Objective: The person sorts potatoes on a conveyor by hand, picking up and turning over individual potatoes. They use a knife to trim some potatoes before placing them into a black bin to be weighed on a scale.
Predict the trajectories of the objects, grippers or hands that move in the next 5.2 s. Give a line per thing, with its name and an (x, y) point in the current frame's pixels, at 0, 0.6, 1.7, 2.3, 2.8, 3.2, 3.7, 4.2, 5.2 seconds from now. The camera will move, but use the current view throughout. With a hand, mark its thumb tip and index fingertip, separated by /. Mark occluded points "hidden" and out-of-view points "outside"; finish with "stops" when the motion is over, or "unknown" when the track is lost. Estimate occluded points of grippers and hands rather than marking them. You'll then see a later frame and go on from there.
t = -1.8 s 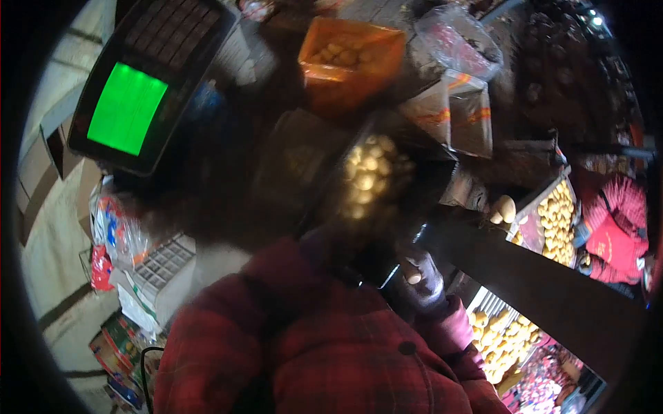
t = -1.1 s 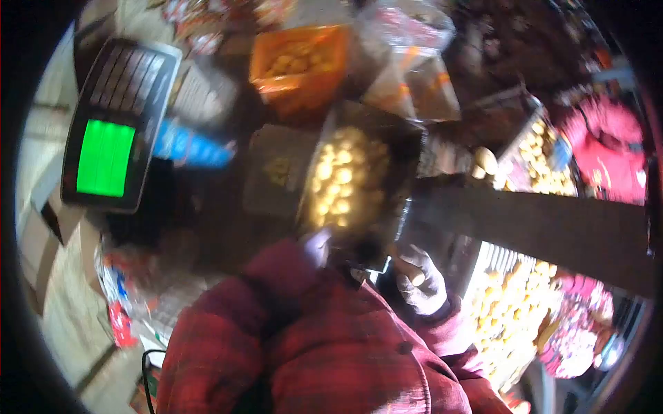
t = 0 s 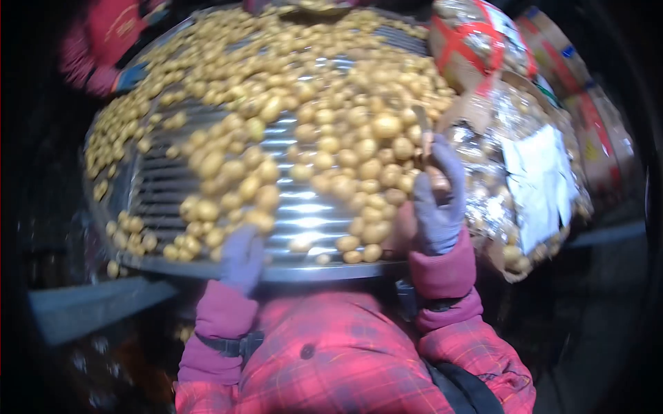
wooden-handled knife: (429, 153) (513, 167) (494, 145) (492, 132) (571, 115) hidden hidden hidden hidden
left hand: (259, 240)/(255, 230) (248, 232)/(244, 219) (206, 219)/(197, 207) (205, 218)/(199, 209) (204, 219)/(198, 212) (203, 224)/(197, 216) (204, 217)/(197, 212) (203, 219)/(192, 205) (197, 220)/(178, 204)
right hand: (419, 176)/(435, 147) (480, 186)/(506, 159) (424, 185)/(435, 164) (475, 128)/(502, 122) (570, 107)/(579, 120) (530, 121)/(537, 118) (497, 66)/(492, 63) (319, 138)/(337, 112) (212, 98)/(212, 92)

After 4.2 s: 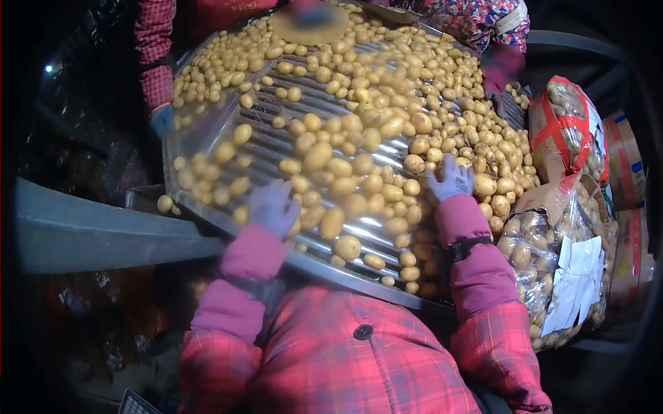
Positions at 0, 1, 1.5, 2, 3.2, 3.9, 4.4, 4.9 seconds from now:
handful of yellow potatoes: hidden hidden hidden hidden hidden (314, 196) (297, 190) (307, 198)
left hand: (295, 202)/(290, 184) (287, 199)/(273, 176) (285, 195)/(274, 176) (292, 189)/(286, 170) (294, 188)/(315, 182) (306, 182)/(321, 175) (273, 177)/(302, 168) (316, 196)/(322, 177)
right hand: (426, 174)/(447, 157) (344, 93)/(343, 86) (327, 101)/(329, 98) (434, 128)/(437, 119) (387, 111)/(386, 107) (319, 130)/(313, 121) (335, 147)/(326, 134) (337, 131)/(331, 117)

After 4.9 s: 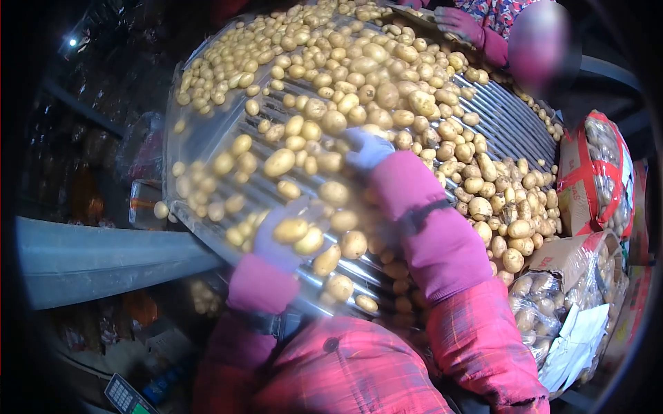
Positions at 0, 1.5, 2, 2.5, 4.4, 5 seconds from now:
handful of yellow potatoes: (299, 235) (290, 220) (295, 222) (293, 221) (262, 263) (267, 302)
left hand: (309, 234)/(318, 212) (314, 220)/(299, 188) (290, 210)/(307, 197) (302, 214)/(310, 196) (234, 247)/(267, 231) (242, 294)/(272, 266)
right hand: (345, 155)/(341, 136) (430, 133)/(443, 120) (385, 96)/(383, 86) (343, 146)/(334, 133) (333, 252)/(327, 228) (298, 215)/(304, 186)

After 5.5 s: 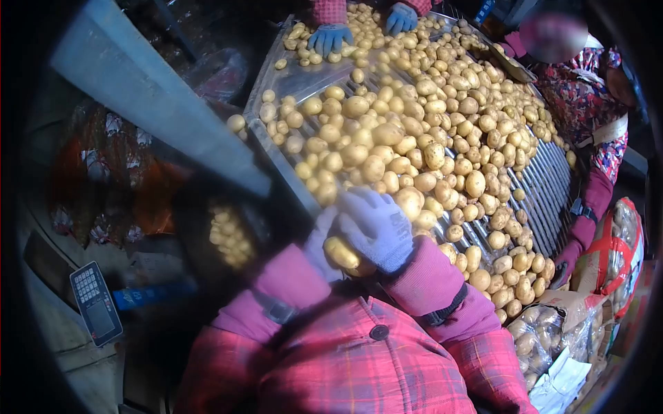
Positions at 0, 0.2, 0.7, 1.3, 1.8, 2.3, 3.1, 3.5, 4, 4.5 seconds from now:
handful of yellow potatoes: (346, 248) (322, 251) (215, 232) hidden hidden hidden hidden hidden hidden hidden
left hand: (325, 207)/(360, 210) (303, 208)/(345, 210) (187, 220)/(221, 210) (234, 186)/(238, 191) (317, 207)/(331, 215) (344, 172)/(355, 182) (380, 162)/(378, 141) (389, 120)/(391, 113) (393, 125)/(391, 121) (397, 122)/(390, 116)
right hand: (344, 227)/(341, 200) (324, 233)/(321, 203) (385, 184)/(390, 168) (381, 184)/(387, 173) (382, 185)/(387, 174) (385, 187)/(390, 174) (386, 191)/(388, 175) (388, 194)/(389, 174) (385, 190)/(387, 183) (388, 190)/(388, 187)

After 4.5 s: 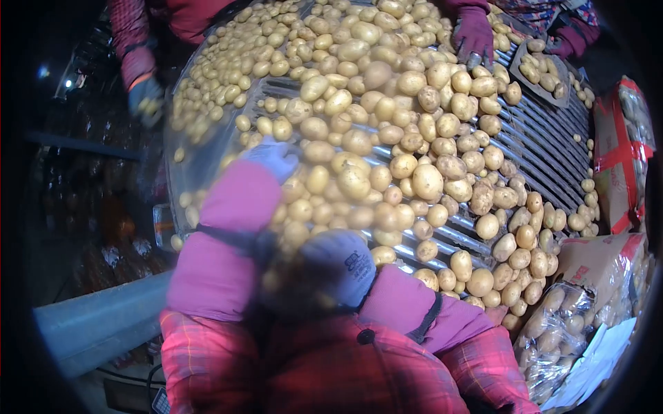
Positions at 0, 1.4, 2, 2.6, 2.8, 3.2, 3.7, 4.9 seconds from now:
left hand: (296, 162)/(289, 155) (249, 289)/(241, 272) (270, 259)/(258, 244) (269, 260)/(257, 241) (270, 259)/(259, 241) (270, 259)/(258, 241) (270, 258)/(257, 241) (310, 288)/(344, 281)
right hand: (309, 271)/(311, 264) (396, 135)/(403, 118) (351, 230)/(365, 193) (476, 289)/(504, 274) (436, 290)/(465, 271) (439, 346)/(461, 327) (455, 301)/(463, 282) (383, 279)/(383, 254)

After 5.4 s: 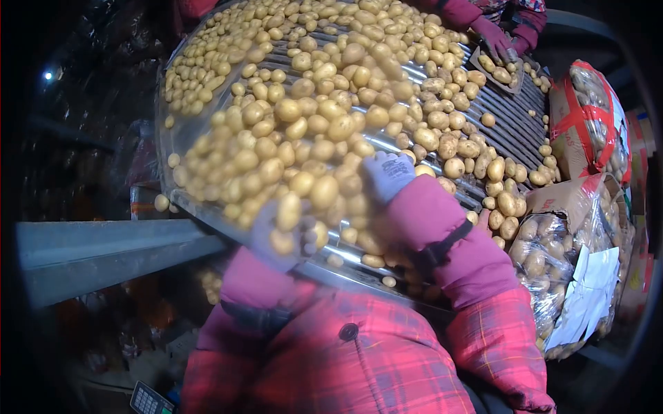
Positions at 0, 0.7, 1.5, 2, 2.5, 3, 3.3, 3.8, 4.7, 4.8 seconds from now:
handful of yellow potatoes: (290, 226) (277, 214) (286, 214) (288, 214) (287, 216) stops
left hand: (272, 197)/(307, 202) (244, 197)/(281, 185) (263, 208)/(292, 194) (261, 194)/(292, 187) (264, 194)/(295, 187) (282, 212)/(296, 191) (268, 204)/(290, 188) (256, 199)/(288, 190) (239, 195)/(292, 183) (239, 193)/(291, 180)
right hand: (366, 179)/(366, 165) (391, 102)/(402, 93) (466, 128)/(473, 124) (414, 166)/(416, 147) (458, 164)/(473, 156) (402, 222)/(422, 187) (429, 191)/(436, 171) (486, 163)/(499, 161) (410, 135)/(412, 123) (471, 125)/(476, 116)

